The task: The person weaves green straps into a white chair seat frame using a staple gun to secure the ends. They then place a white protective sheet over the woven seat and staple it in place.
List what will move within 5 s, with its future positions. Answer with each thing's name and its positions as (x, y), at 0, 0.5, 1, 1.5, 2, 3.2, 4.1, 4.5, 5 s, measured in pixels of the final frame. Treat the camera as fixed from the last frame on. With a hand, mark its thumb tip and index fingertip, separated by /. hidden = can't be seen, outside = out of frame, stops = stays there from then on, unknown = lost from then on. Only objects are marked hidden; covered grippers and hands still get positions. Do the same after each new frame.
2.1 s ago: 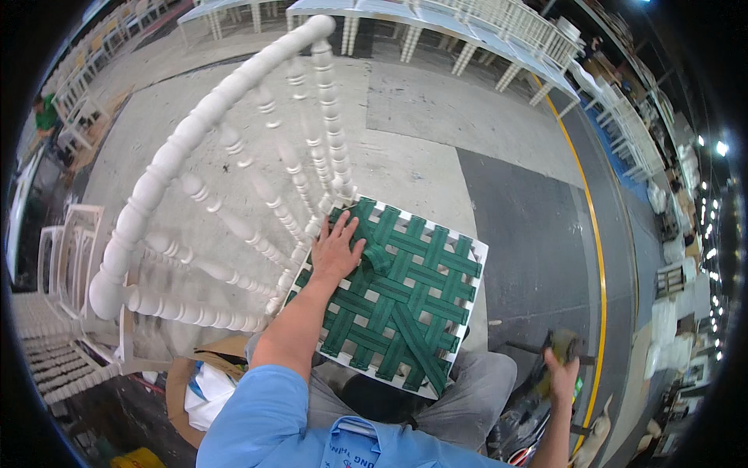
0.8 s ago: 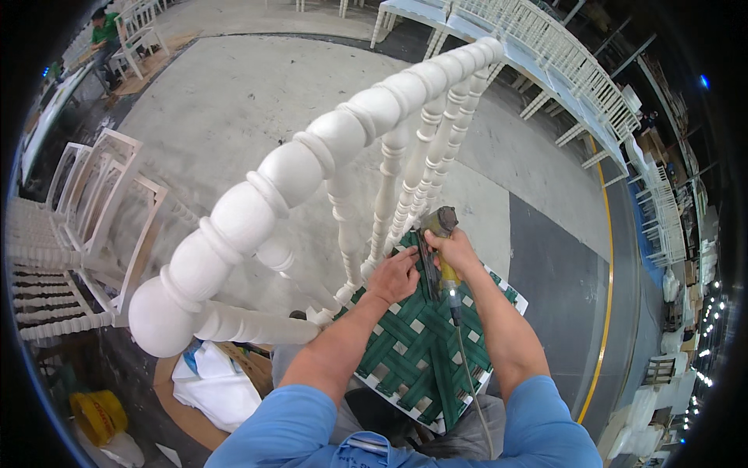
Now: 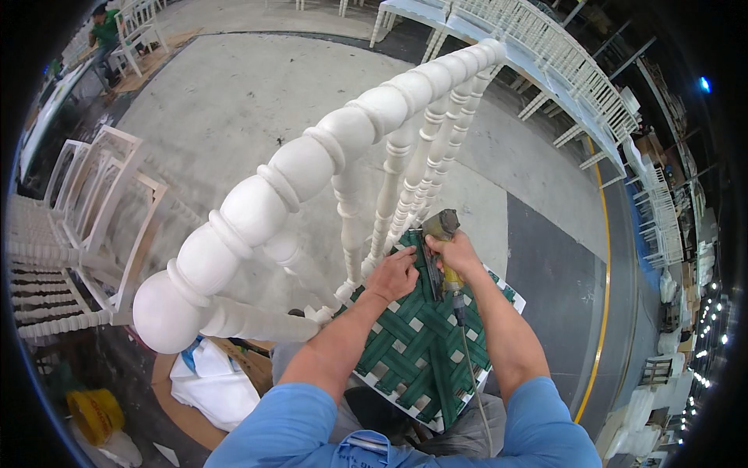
white spindle-back chair: (392, 307) (392, 307) (392, 307) (383, 266) (401, 249) (419, 251) (396, 260) (404, 251) (404, 251)
yellow pneumatic staple gun: (444, 248) (521, 310) outside outside outside stops
green webbing strap: (439, 351) (432, 357) (424, 331) (424, 331) (426, 312) (436, 310) (416, 320) (413, 310) (417, 328)
left hand: (415, 266)/(418, 258) (409, 260)/(414, 251) (403, 311)/(403, 315) (405, 366)/(405, 366) (392, 346)/(386, 340) (391, 340)/(382, 340) (382, 328)/(380, 334) (413, 395)/(398, 384) (416, 378)/(394, 380)
right hand: (426, 237)/(432, 241) (517, 295)/(514, 297) outside (524, 447)/(528, 447) (427, 384)/(429, 388) (424, 353)/(416, 362) (411, 402)/(409, 405) (409, 391)/(407, 388) (423, 401)/(425, 395)

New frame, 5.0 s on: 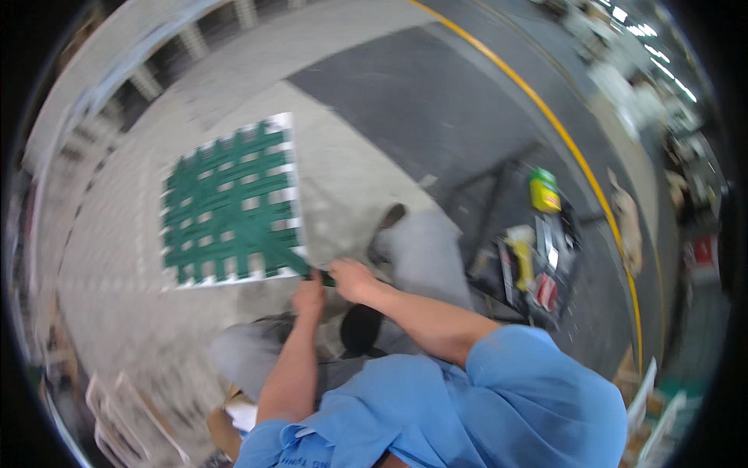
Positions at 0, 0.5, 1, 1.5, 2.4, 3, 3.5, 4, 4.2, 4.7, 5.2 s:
yellow pneumatic staple gun: (519, 257) (525, 261) (400, 252) (245, 284) (197, 307) (188, 293) (168, 295) (155, 290) (253, 174) (610, 243) (475, 219)
red-handled scissors: (546, 288) (546, 288) (546, 288) (546, 288) (546, 288) (546, 288) (546, 288) (546, 288) (546, 288) (546, 288) (567, 316)
green webbing strap: (267, 240) (271, 233) (257, 230) (264, 223) (261, 225) (243, 223) (241, 224) (248, 227) (233, 237) (231, 242) (212, 235)
left hand: (315, 266)/(317, 285) (325, 269)/(320, 283) (319, 270)/(317, 276) (325, 270)/(320, 268) (329, 273)/(332, 282) (254, 235)/(269, 235) (254, 235)/(269, 236) (251, 239)/(267, 239) (254, 260)/(265, 259) (269, 281)/(284, 278) (214, 260)/(230, 257)
right hand: (334, 274)/(333, 268) (516, 259)/(524, 248) (426, 219)/(423, 207) (285, 255)/(294, 252) (284, 253)/(292, 249) (287, 254)/(297, 253) (282, 258)/(296, 259) (302, 235)/(310, 237) (427, 182)/(431, 185) (509, 247)/(508, 252) (562, 314)/(573, 295)

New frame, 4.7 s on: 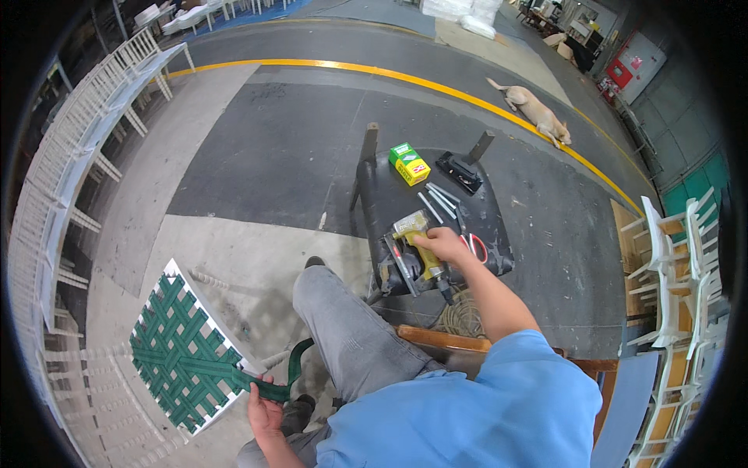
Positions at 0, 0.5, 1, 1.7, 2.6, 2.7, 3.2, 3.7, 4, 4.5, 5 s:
white spindle-back chair: (164, 357) (164, 357) (164, 357) (164, 357) (176, 388) (179, 393) (182, 379) (216, 346) (217, 339) stops
yellow pneumatic staple gun: (416, 246) (383, 272) stops
red-handled scissors: (472, 243) (510, 254) (255, 331) (259, 293) hidden hidden hidden hidden hidden (427, 271) (427, 271)
green webbing strap: (210, 367) (196, 369) (193, 368) (244, 403) stops
green webbing strap: hidden hidden hidden (274, 373) (277, 393) (278, 393) (272, 386) (289, 406) (289, 388) (255, 360) (274, 338)
left hand: (249, 382)/(259, 373) (204, 390)/(212, 381) (201, 393)/(205, 384) (267, 375)/(265, 360) (253, 422)/(248, 425) (254, 423)/(250, 427) (250, 421)/(255, 434) (271, 413)/(262, 417) (278, 391)/(250, 398) (219, 365)/(195, 370) (243, 346)/(241, 348)
right hand: (412, 239)/(419, 241) (499, 260)/(502, 236) (254, 350)/(232, 329) (240, 315)/(231, 287) (295, 219)/(295, 207) (236, 278)/(231, 271) (221, 335)/(224, 329) (287, 331)/(287, 326) (285, 335)/(273, 317) (304, 346)/(306, 347) (306, 316)/(302, 307)

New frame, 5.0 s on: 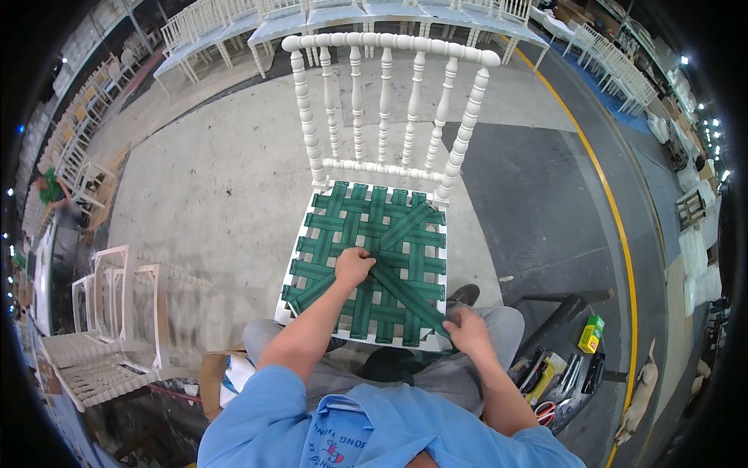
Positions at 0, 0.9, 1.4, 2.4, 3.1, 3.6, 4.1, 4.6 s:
green webbing strap: (403, 292) (373, 257) (348, 213) (357, 265) (352, 274) (361, 263) (348, 235) (350, 235)
left hand: (374, 260)/(368, 258) (355, 256)/(357, 259) (315, 158)/(316, 167) (338, 239)/(344, 238) (339, 254)/(338, 247) (334, 257)/(361, 256) (311, 204)/(307, 192) (328, 209)/(322, 190)
right hand: (448, 318)/(454, 309) (380, 238)/(361, 250) (421, 294)/(420, 278) (359, 237)/(363, 225) (352, 241)/(343, 231) (356, 247)/(354, 246) (334, 197)/(336, 196) (324, 183)/(326, 184)

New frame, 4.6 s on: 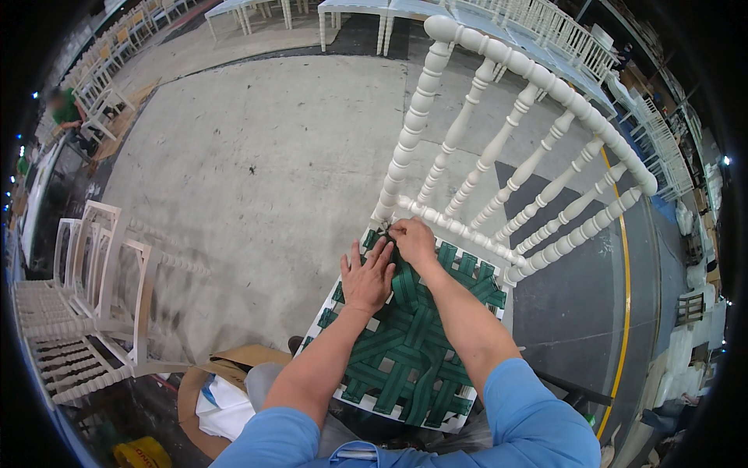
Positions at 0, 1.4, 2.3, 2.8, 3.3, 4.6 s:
yellow pneumatic staple gun: hidden (551, 439) (423, 243) (420, 242) (413, 243) outside
green webbing strap: (406, 298) (407, 307) (416, 299) (420, 306) (423, 309) (412, 342)
left hand: (391, 266)/(390, 241) (385, 268)/(392, 234) (396, 279)/(394, 238) (395, 266)/(394, 245) (392, 267)/(394, 258) (384, 292)/(388, 290)
right hand: (391, 229)/(392, 229) (547, 432)/(562, 421) (399, 228)/(407, 229) (395, 230)/(403, 234) (390, 234)/(398, 239) (584, 460)/(579, 461)

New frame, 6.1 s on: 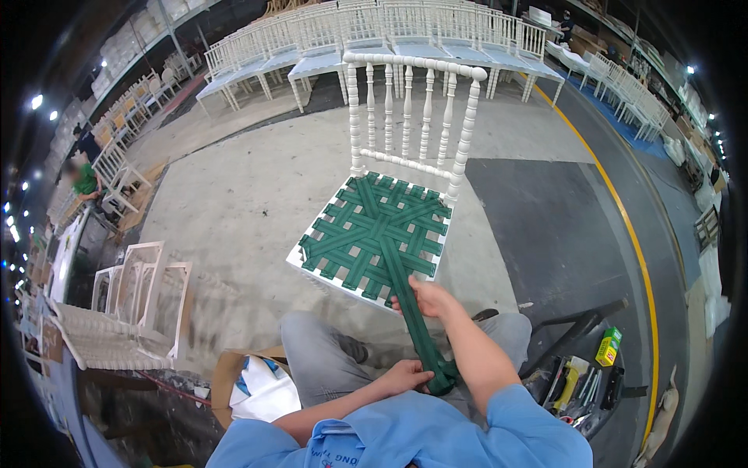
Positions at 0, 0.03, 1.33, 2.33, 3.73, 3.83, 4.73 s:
yellow pneumatic staple gun: (569, 379) (569, 379) (569, 379) (569, 379) (425, 297) (428, 298) (444, 297)
green webbing strap: (397, 278) (393, 279) (398, 275) (379, 276) (401, 269) (405, 270) (398, 268)
left hand: (430, 369)/(429, 374) (430, 375)/(429, 379) (363, 276)/(368, 293) (411, 317)/(394, 331) (423, 321)/(417, 324) (427, 327)/(420, 327) (429, 328)/(422, 337)
right hand: (405, 280)/(397, 292) (399, 277)/(390, 289) (425, 339)/(430, 347) (471, 305)/(472, 301) (413, 293)/(421, 295) (417, 295)/(425, 297) (436, 289)/(440, 294)

